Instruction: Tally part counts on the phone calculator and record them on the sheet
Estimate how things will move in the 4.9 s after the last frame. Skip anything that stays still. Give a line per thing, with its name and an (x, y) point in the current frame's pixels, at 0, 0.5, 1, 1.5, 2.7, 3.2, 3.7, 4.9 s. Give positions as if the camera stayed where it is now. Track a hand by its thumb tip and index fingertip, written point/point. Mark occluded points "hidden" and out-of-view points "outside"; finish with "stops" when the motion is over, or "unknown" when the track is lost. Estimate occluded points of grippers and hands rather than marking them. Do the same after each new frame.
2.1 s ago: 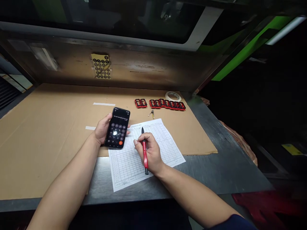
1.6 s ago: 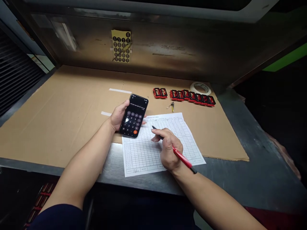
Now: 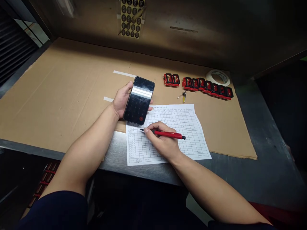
black smartphone: (139, 101) (139, 98) (137, 96) (137, 96) (134, 93) stops
red and black pen: (163, 134) (166, 128) (172, 121) (148, 153) (167, 133) (162, 139) (164, 139) (169, 116)
left hand: (133, 81)/(151, 95) (128, 78)/(150, 90) (125, 79)/(146, 88) (123, 78)/(146, 87) (118, 78)/(142, 83) (117, 78)/(143, 83) (116, 78)/(142, 83) (119, 76)/(143, 85)
right hand: (145, 128)/(147, 131) (150, 123)/(151, 126) (156, 117)/(158, 120) (134, 149)/(133, 141) (150, 126)/(151, 130) (145, 132)/(142, 131) (145, 133)/(145, 133) (152, 110)/(155, 112)

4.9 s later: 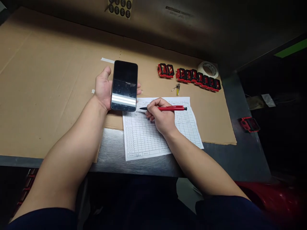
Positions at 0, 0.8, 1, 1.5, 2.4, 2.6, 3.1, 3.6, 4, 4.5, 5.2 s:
left hand: (107, 64)/(135, 75) (105, 62)/(135, 78) (104, 62)/(135, 78) (110, 63)/(137, 80) (114, 65)/(138, 82) (113, 64)/(138, 83) (113, 62)/(138, 83) (111, 61)/(137, 82) (113, 61)/(137, 84) (110, 63)/(137, 83) (107, 63)/(139, 84)
right hand: (146, 103)/(149, 106) (143, 105)/(145, 108) (143, 105)/(145, 108) (144, 104)/(146, 107) (144, 104)/(145, 106) (144, 104)/(145, 108) (144, 104)/(146, 108) (151, 101)/(154, 104) (148, 101)/(151, 105) (144, 104)/(146, 106) (144, 103)/(146, 106)

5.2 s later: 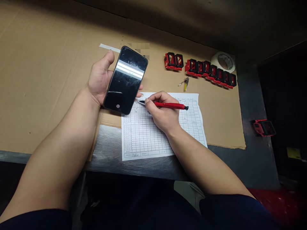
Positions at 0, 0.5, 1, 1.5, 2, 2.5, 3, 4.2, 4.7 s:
red and black pen: (163, 105) (164, 105) (168, 102) (165, 104) (168, 103) (173, 100) (177, 99) (172, 99) (145, 118)
left hand: (105, 50)/(141, 77) (108, 50)/(139, 77) (109, 50)/(138, 77) (108, 48)/(137, 75) (114, 47)/(136, 70) (109, 46)/(136, 69) (120, 74)/(136, 72) (118, 77)/(139, 80) (118, 73)/(138, 79)
right hand: (146, 99)/(148, 102) (145, 100)/(147, 103) (150, 96)/(152, 101) (147, 100)/(149, 103) (151, 95)/(152, 100) (163, 88)/(155, 100) (174, 79)/(161, 96) (167, 83)/(155, 88) (126, 126)/(142, 103)

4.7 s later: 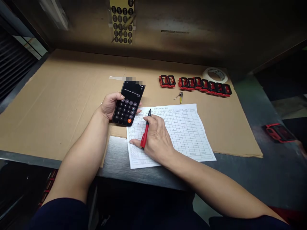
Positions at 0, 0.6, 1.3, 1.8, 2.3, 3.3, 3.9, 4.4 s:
red and black pen: (146, 129) (145, 127) (169, 113) (164, 114) (163, 115) (159, 118) stops
left hand: (123, 97)/(138, 99) (123, 98)/(139, 100) (125, 98)/(140, 99) (125, 98)/(139, 99) (125, 94)/(139, 99) (125, 87)/(140, 96) (128, 88)/(139, 95) (129, 87)/(138, 95)
right hand: (132, 136)/(143, 117) (129, 144)/(141, 116) (153, 108)/(155, 112) (149, 113)/(150, 115) (148, 112)/(150, 115) (146, 115)/(147, 117) stops

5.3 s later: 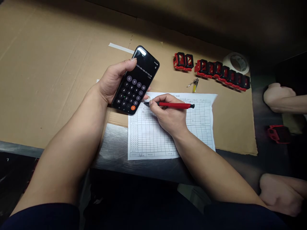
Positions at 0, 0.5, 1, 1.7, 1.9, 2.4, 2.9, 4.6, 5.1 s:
red and black pen: (169, 105) (169, 105) (168, 105) (169, 105) (169, 105) (168, 106) (170, 106) (166, 132) (173, 129)
left hand: (139, 54)/(148, 75) (137, 50)/(148, 72) (137, 50)/(150, 72) (136, 50)/(150, 72) (137, 50)/(150, 73) (136, 52)/(149, 71) (136, 53)/(151, 70) unknown
right hand: (151, 102)/(152, 104) (151, 103)/(152, 104) (150, 102)/(151, 104) (150, 103)/(150, 104) (151, 103)/(150, 104) (149, 102)/(150, 104) (150, 101)/(151, 103) (144, 135)/(149, 127) (152, 126)/(152, 128)

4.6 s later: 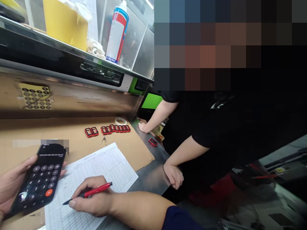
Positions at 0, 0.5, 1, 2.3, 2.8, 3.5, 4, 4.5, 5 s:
black smartphone: hidden (45, 171) (47, 168) stops
red and black pen: (88, 194) (91, 187) (98, 181) (96, 184) (95, 185) (97, 180) (98, 179) (95, 177) (97, 176)
right hand: (63, 215)/(72, 201) (70, 198)/(76, 199) (80, 190)/(82, 192) (78, 190)/(78, 190) (77, 190)/(80, 192) (80, 183)/(83, 186) (80, 183)/(83, 186) (78, 182)/(80, 182) (80, 180)/(83, 183)

